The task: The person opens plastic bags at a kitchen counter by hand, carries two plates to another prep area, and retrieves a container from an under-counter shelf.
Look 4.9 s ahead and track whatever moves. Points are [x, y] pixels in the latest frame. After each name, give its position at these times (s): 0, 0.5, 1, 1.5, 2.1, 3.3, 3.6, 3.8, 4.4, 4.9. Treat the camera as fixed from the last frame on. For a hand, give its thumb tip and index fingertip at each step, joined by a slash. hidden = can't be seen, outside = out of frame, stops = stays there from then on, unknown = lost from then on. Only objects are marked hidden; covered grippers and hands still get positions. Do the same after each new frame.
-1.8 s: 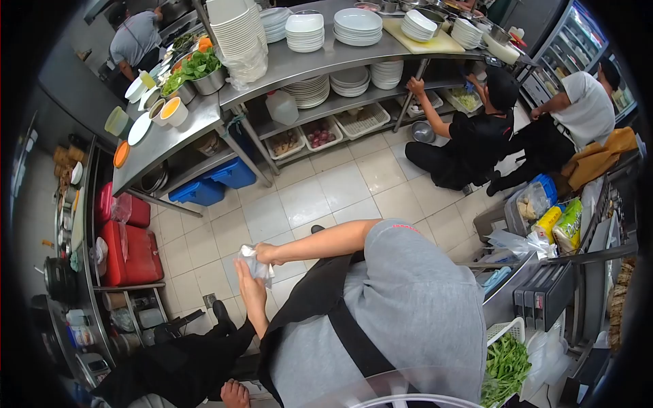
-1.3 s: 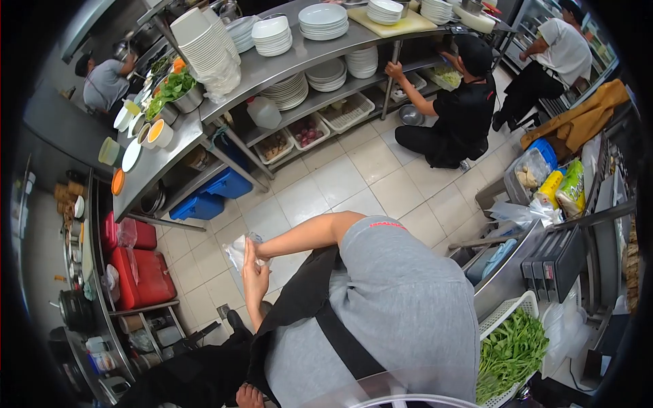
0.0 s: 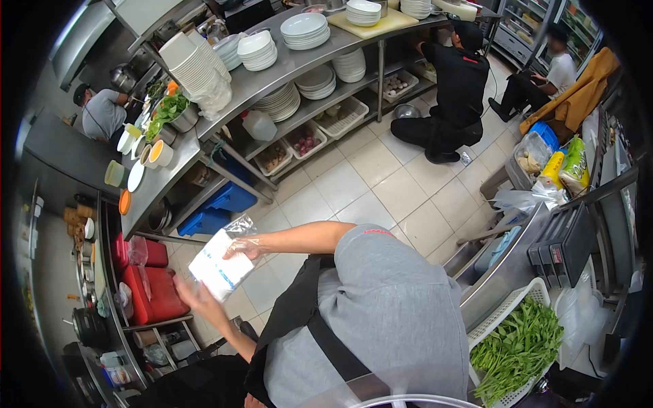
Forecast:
clear plastic bag with blue print and white contents: [222, 261] [220, 281] [217, 281] [231, 256] [263, 231] [310, 158] [337, 158] [331, 161] [352, 132] [333, 136]
left hand: [203, 281]/[178, 277] [215, 304]/[219, 288] [227, 312]/[227, 294] [230, 295]/[229, 273] [248, 254]/[252, 249] [295, 189]/[298, 201] [323, 176]/[326, 184] [319, 176]/[323, 183] [342, 143]/[347, 152] [315, 150]/[307, 144]
right hand: [220, 256]/[218, 261] [193, 244]/[199, 243] [193, 242]/[195, 243] [185, 227]/[191, 232] [251, 207]/[216, 189] [307, 112]/[297, 118] [349, 78]/[338, 82] [459, 51]/[475, 49] [467, 66]/[460, 65] [338, 107]/[335, 112]

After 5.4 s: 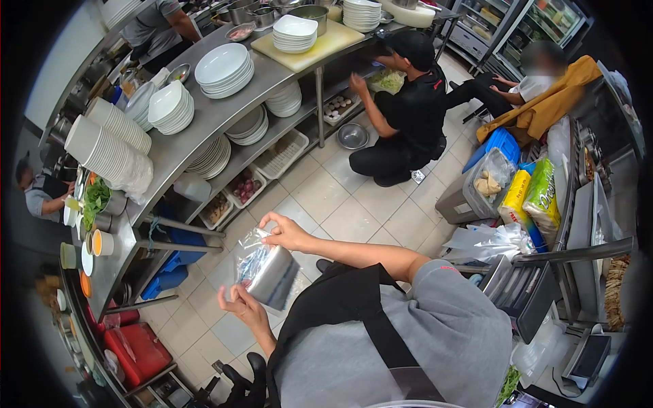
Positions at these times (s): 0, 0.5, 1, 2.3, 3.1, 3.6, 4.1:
clear plastic bag with blue print and white contents: [265, 270] [268, 288] [259, 313] hidden hidden hidden hidden
left hand: [239, 288]/[236, 277] [236, 288]/[238, 276] [248, 330]/[248, 326] [258, 356]/[253, 358] [263, 364]/[255, 367] [245, 367]/[236, 374] [224, 280]/[222, 279]
right hand: [264, 237]/[266, 236] [273, 272]/[270, 268] [247, 296]/[247, 296] [311, 255]/[315, 251] [336, 283]/[339, 279] [264, 241]/[273, 230] [216, 156]/[219, 155]

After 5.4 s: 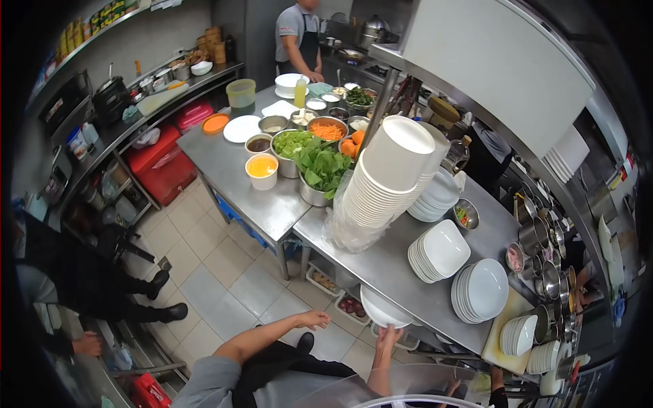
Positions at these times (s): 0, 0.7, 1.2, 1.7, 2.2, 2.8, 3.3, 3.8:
round white plate: [385, 306] [237, 328] [206, 398] [200, 373] [164, 317] [124, 245] [87, 179] [84, 164]
round white plate: hidden hidden hidden hidden hidden [171, 212] [118, 143] [106, 133]
left hand: [330, 322]/[330, 320] [232, 347]/[229, 339] [202, 404]/[205, 403] [197, 380]/[200, 378] [161, 325]/[167, 323] [122, 251]/[127, 249] [86, 185]/[89, 185] [87, 164]/[85, 170]
right hand: [389, 324]/[400, 322] [384, 292]/[378, 289] [399, 299]/[391, 296] [399, 304]/[392, 300] [315, 264]/[311, 262] [183, 212]/[185, 219] [130, 148]/[131, 149] [115, 135]/[115, 136]

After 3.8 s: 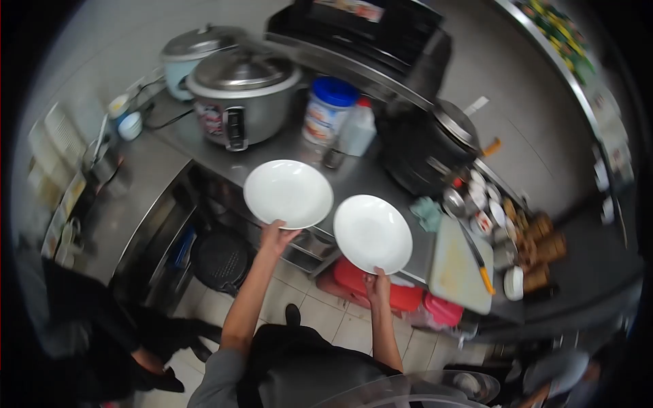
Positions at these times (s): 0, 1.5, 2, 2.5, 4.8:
round white plate: [288, 194] [277, 184] stops
round white plate: [372, 234] [361, 224] stops
left hand: [285, 225]/[277, 212] [127, 217]/[117, 213] [144, 241]/[134, 233] [146, 243]/[136, 234] unknown
right hand: [375, 268]/[374, 267] [250, 219]/[248, 206] [260, 181]/[255, 174] [278, 193]/[279, 180] unknown

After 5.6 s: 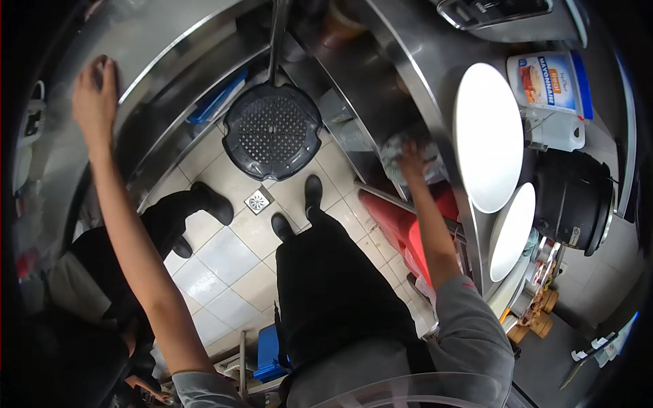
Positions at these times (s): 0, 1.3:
left hand: [108, 62]/[101, 56] [103, 68]/[91, 71]
right hand: [396, 157]/[404, 139] [344, 189]/[343, 185]

